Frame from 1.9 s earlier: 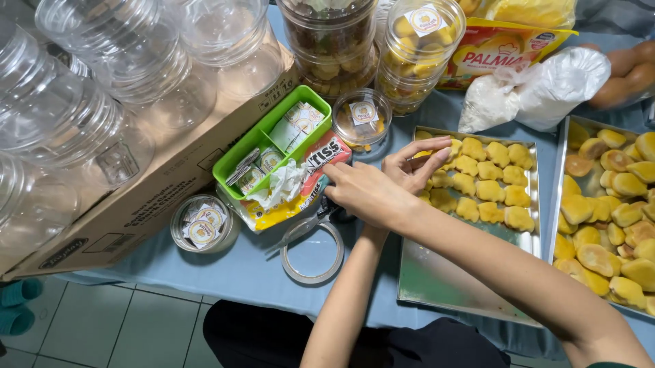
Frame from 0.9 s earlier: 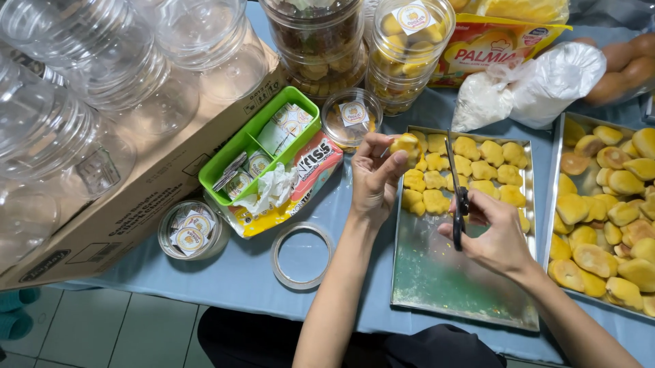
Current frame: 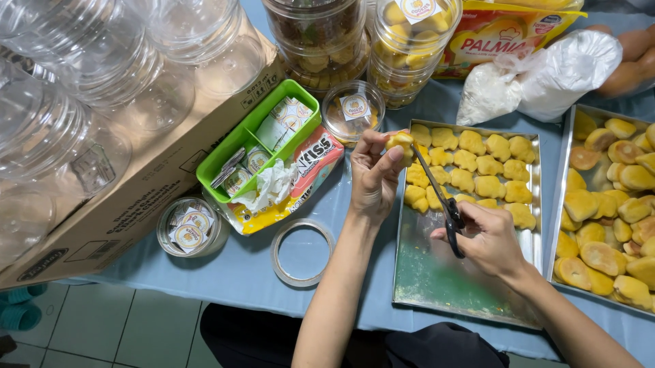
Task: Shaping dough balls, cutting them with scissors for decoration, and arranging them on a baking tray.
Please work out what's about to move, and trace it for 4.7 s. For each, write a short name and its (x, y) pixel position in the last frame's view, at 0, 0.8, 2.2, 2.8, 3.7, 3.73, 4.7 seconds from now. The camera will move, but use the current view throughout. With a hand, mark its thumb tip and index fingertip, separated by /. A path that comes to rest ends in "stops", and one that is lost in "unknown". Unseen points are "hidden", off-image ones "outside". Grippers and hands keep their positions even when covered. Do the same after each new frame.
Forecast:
black-handled scissors: (443, 200) (451, 199) (456, 197) (449, 198) stops
yellow flower-shaped cookie: (400, 144) (394, 144) (406, 149) (411, 152) (400, 138) stops
left hand: (399, 150)/(388, 139) (391, 146)/(381, 139) (407, 152)/(403, 128) (415, 155)/(411, 128) (404, 150)/(388, 120) stops

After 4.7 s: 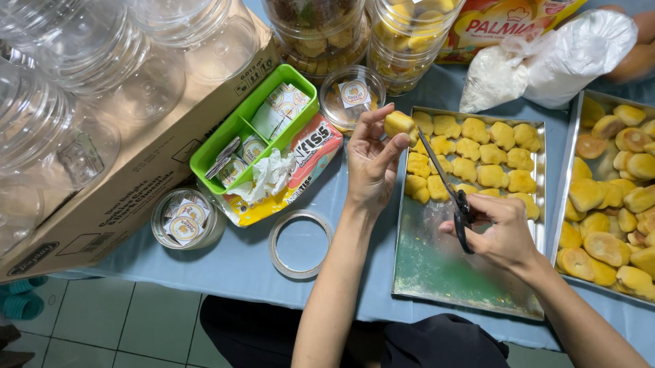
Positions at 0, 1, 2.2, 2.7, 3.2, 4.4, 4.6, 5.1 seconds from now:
black-handled scissors: (450, 190) (451, 191) (456, 190) (458, 190) (458, 190) (461, 191) (460, 191) (489, 178)
yellow flower-shaped cookie: (400, 126) (404, 127) (418, 136) (416, 132) (421, 136) (427, 139) stops
left hand: (404, 139)/(389, 108) (408, 140)/(395, 109) (423, 149)/(415, 122) (417, 146)/(410, 109) (419, 148)/(412, 125) (424, 152)/(421, 126) (422, 153)/(419, 125) (417, 145)/(420, 120)
right hand: (439, 222)/(462, 230) (438, 223)/(461, 228) (441, 227)/(466, 226) (443, 226)/(461, 224) (441, 227)/(474, 227) (441, 229)/(479, 230) (440, 227)/(486, 232) (465, 217)/(472, 219)

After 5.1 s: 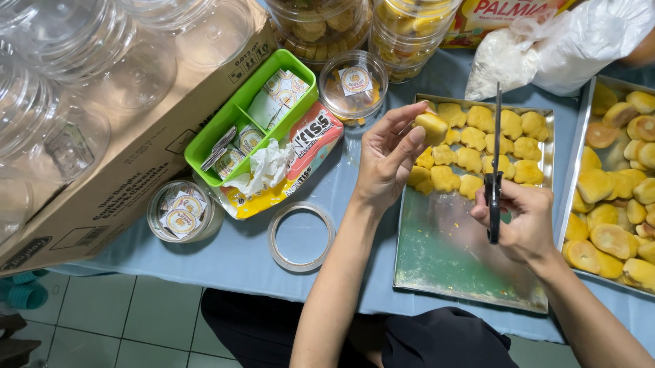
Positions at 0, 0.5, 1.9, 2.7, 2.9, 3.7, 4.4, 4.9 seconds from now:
black-handled scissors: (495, 169) (464, 181) (472, 179) (470, 180) (469, 181) (464, 181) (457, 185) (459, 185)
yellow flower-shaped cookie: (430, 128) (430, 133) (432, 132) (431, 133) (427, 131) (419, 123) (403, 117) (406, 119)
left hand: (421, 134)/(424, 108) (425, 139)/(428, 115) (431, 140)/(426, 109) (428, 140)/(430, 112) (424, 137)/(425, 106) (410, 129)/(410, 106) (391, 122)/(394, 99) (394, 122)/(398, 101)
right hand: (469, 210)/(476, 211) (443, 218)/(482, 219) (453, 221)/(475, 214) (450, 222)/(489, 223) (449, 221)/(490, 226) (449, 222)/(481, 222) (442, 222)/(487, 225) (444, 223)/(490, 225)

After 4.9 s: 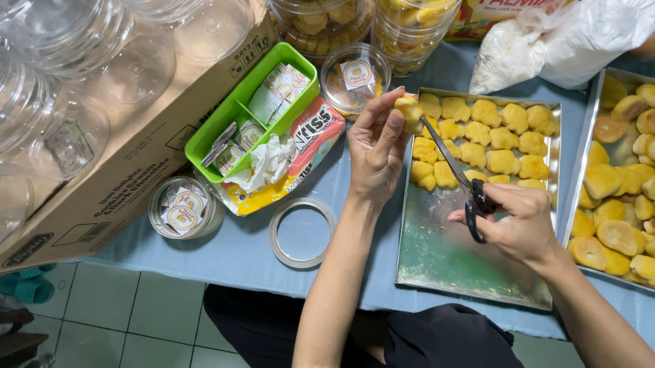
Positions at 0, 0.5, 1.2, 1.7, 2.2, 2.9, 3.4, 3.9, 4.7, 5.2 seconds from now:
black-handled scissors: (464, 181) (473, 176) (478, 182) (479, 178) (500, 167) (473, 182) stops
yellow flower-shaped cookie: (409, 113) (413, 116) (450, 139) (453, 139) (449, 135) (424, 122) (423, 123) (417, 121) stops
left hand: (398, 117)/(401, 95) (402, 120)/(403, 99) (442, 145)/(438, 127) (448, 146)/(438, 130) (443, 137)/(438, 119) (418, 125)/(413, 105) (414, 127)/(412, 106) (411, 125)/(405, 104) stops
right hand: (448, 220)/(495, 222) (457, 220)/(471, 212) (470, 230)/(476, 225) (476, 232)/(480, 234) (489, 211)/(482, 218) (466, 229)/(473, 230) (463, 230)/(478, 229) (459, 228)/(475, 222) (455, 226)/(480, 223) (456, 219)/(477, 217)

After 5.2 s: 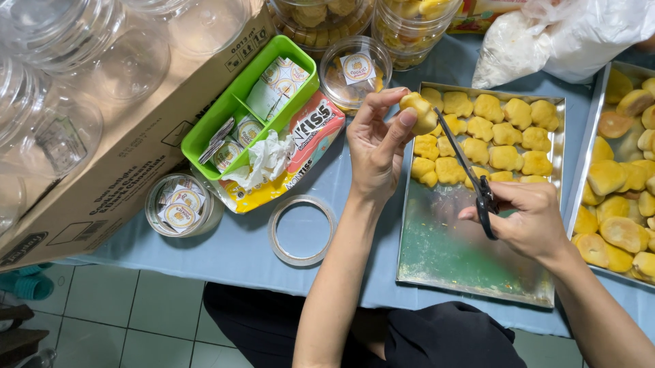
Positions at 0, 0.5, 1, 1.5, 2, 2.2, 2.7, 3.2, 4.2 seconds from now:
black-handled scissors: (472, 177) (435, 197) (310, 199) (318, 192) stops
yellow flower-shaped cookie: (419, 112) (432, 111) (433, 122) (446, 125) (481, 149) (488, 163) (431, 206) (421, 196) (425, 200)
yellow flower-shaped cookie: (623, 234) (623, 234) (623, 234) (623, 234) (623, 234) (623, 234) (623, 234) (623, 234) (630, 222)
left hand: (411, 117)/(403, 101) (424, 104)/(410, 99) (442, 117)/(438, 107) (443, 112)/(429, 113) (474, 140)/(466, 133) (481, 138)/(474, 144) (415, 103)/(436, 124) (418, 103)/(438, 124) (429, 108)/(444, 129)
right hand: (458, 216)/(479, 214) (452, 208)/(465, 186) (344, 195)/(349, 153) (349, 199)/(346, 195) (469, 170)/(505, 133) (471, 173)/(493, 146) (426, 221)/(430, 207) (428, 207)/(428, 203) (615, 230)/(637, 208)

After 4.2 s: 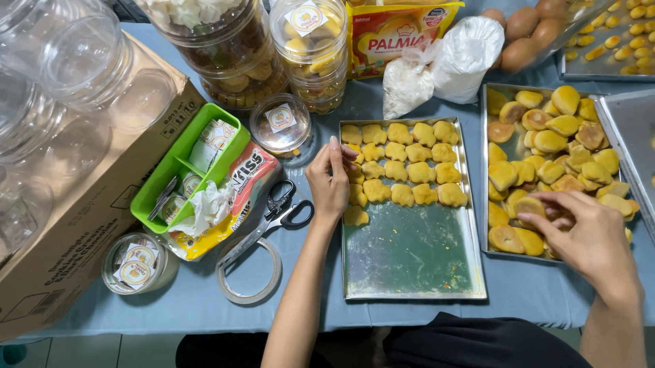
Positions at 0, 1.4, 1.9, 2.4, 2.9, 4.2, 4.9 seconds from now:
yellow flower-shaped cookie: (529, 210) (389, 218) (377, 215) stops
yellow flower-shaped cookie: hidden hidden hidden hidden hidden (437, 215) (404, 218)
right hand: (521, 218)/(535, 196) (393, 225)/(389, 210) (381, 227)/(379, 217) (394, 222)/(395, 214) (541, 199)/(583, 176) (448, 234)/(438, 204) (409, 232)/(407, 220)

